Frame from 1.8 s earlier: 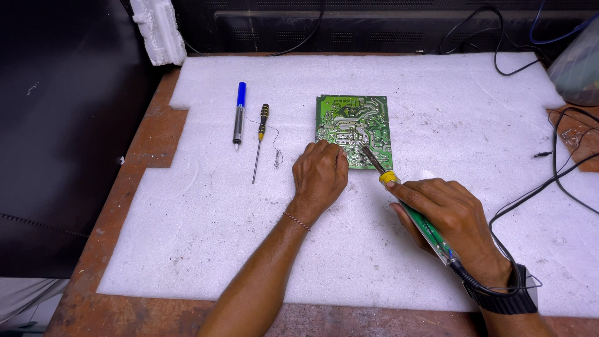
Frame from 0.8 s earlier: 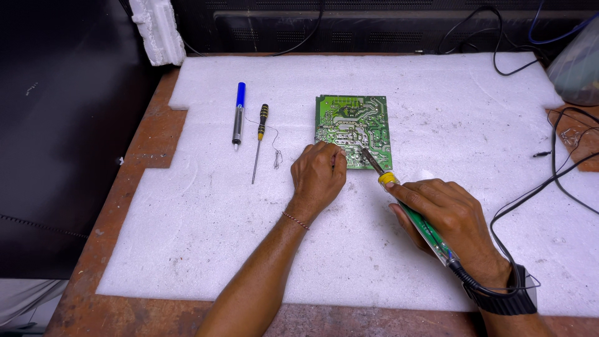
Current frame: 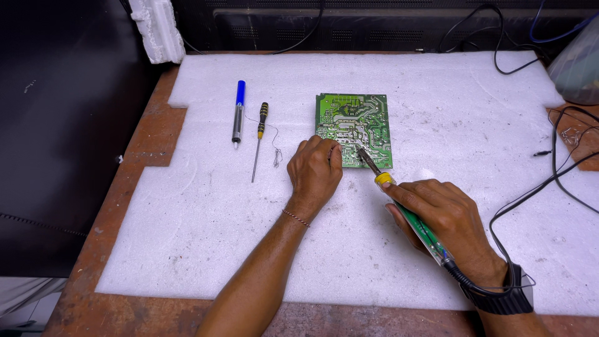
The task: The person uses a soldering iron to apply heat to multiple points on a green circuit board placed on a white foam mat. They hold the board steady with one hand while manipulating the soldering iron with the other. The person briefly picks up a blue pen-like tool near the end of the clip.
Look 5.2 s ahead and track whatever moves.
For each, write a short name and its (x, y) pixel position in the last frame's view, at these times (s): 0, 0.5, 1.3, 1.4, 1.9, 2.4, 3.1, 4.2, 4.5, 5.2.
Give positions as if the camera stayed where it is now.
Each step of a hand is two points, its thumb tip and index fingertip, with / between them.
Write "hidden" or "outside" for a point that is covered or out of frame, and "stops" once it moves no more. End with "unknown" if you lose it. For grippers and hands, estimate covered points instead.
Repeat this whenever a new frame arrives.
soldering iron with yellow collar: (402, 205) (399, 204) (408, 200) (415, 197) (407, 204) (404, 204) (414, 196) (410, 197) (409, 198) (403, 200)
right hand: (392, 203)/(383, 189) (390, 201)/(380, 188) (395, 199)/(388, 185) (402, 195)/(394, 181) (394, 202)/(388, 188) (393, 203)/(384, 188) (396, 196)/(389, 179) (393, 195)/(386, 180) (395, 195)/(386, 180) (391, 197)/(382, 183)

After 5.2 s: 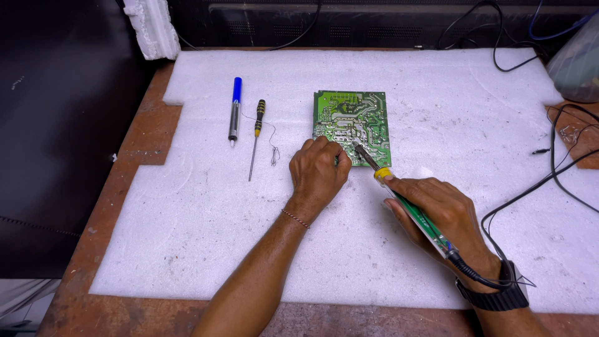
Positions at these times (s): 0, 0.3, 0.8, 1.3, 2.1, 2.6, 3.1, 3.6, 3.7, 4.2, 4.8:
soldering iron with yellow collar: (402, 199) (403, 200) (428, 189) (439, 185) (417, 192) (415, 192) (430, 187) (417, 193) (416, 193) (412, 192) (429, 189)
right hand: (390, 197)/(382, 182) (391, 199)/(383, 183) (408, 190)/(405, 171) (419, 184)/(420, 164) (400, 190)/(398, 170) (398, 191)/(397, 173) (413, 182)/(412, 166) (399, 191)/(398, 171) (399, 190)/(397, 172) (396, 191)/(393, 172) (408, 193)/(411, 168)

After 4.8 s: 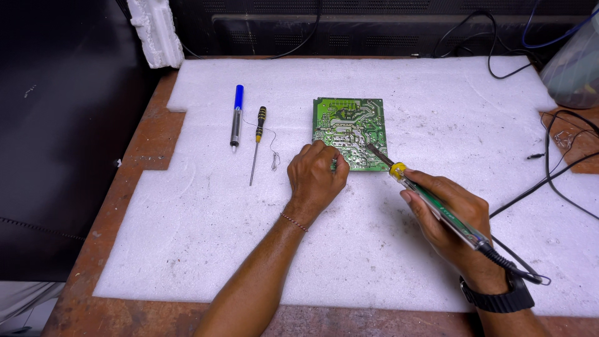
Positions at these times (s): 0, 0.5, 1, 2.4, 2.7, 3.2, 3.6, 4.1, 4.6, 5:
soldering iron with yellow collar: (423, 193) (416, 198) (413, 200) (414, 201) (414, 202) (411, 201) (411, 201) (412, 201) (418, 199) (417, 199)
left hand: (338, 157)/(335, 160) (339, 160)/(336, 165) (338, 161)/(336, 164) (337, 160)/(335, 161) (337, 160)/(336, 161) (338, 160)/(335, 162) (337, 159)/(336, 162) (336, 157)/(335, 159) (315, 150)/(316, 150) (325, 153)/(325, 155)
right hand: (403, 196)/(406, 173) (398, 204)/(400, 182) (397, 198)/(391, 181) (399, 197)/(392, 180) (399, 198)/(393, 182) (398, 199)/(392, 182) (399, 198)/(392, 183) (397, 197)/(392, 182) stops

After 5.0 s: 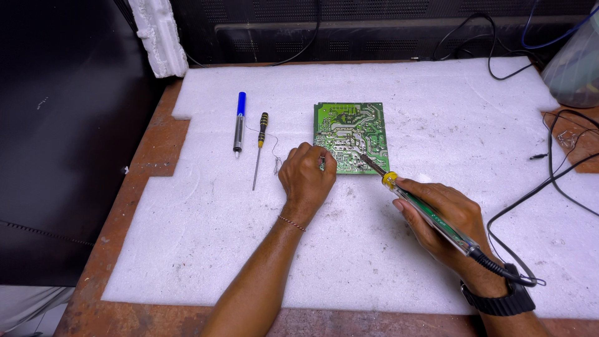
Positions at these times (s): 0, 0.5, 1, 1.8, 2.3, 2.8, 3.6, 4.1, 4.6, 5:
soldering iron with yellow collar: (416, 200) (421, 211) (456, 175) (474, 162) (436, 168) stops
right hand: (399, 197)/(394, 180) (407, 225)/(401, 198) (442, 170)/(445, 151) (482, 151)/(460, 148) (439, 163)/(422, 156) stops

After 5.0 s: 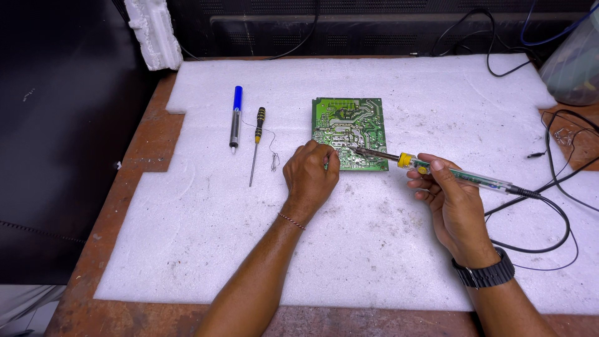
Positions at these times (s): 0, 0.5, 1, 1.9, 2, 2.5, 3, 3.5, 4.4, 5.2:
soldering iron with yellow collar: (432, 168) (432, 168) (432, 168) (444, 167) (448, 168) (434, 168) (447, 163) (537, 154) (439, 165) (431, 169)
right hand: (435, 162)/(420, 156) (434, 161)/(421, 155) (432, 162)/(420, 155) (450, 159)/(434, 154) (454, 159)/(437, 154) (436, 164)/(424, 156) (449, 160)/(437, 151) (560, 143)/(533, 142) (446, 159)/(429, 152) (432, 163)/(419, 154)

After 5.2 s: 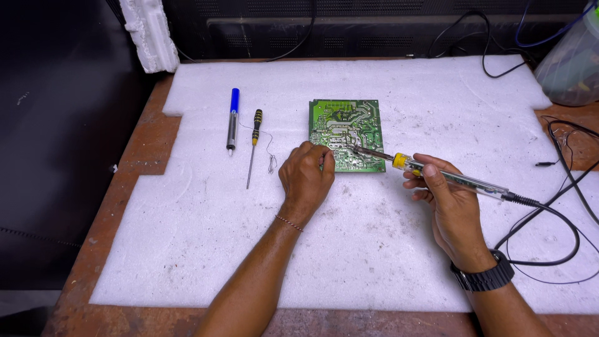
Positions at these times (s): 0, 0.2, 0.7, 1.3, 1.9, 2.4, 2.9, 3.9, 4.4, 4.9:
soldering iron with yellow collar: (428, 170) (428, 170) (426, 170) (425, 171) (427, 171) (428, 170) (432, 169) (423, 175) (487, 156) (436, 166)
right hand: (428, 164)/(416, 155) (427, 164)/(416, 154) (426, 165)/(415, 154) (424, 166)/(413, 155) (425, 166)/(414, 155) (428, 166)/(417, 155) (431, 167)/(420, 156) (415, 171)/(410, 158) (499, 148)/(477, 146) (438, 163)/(425, 154)

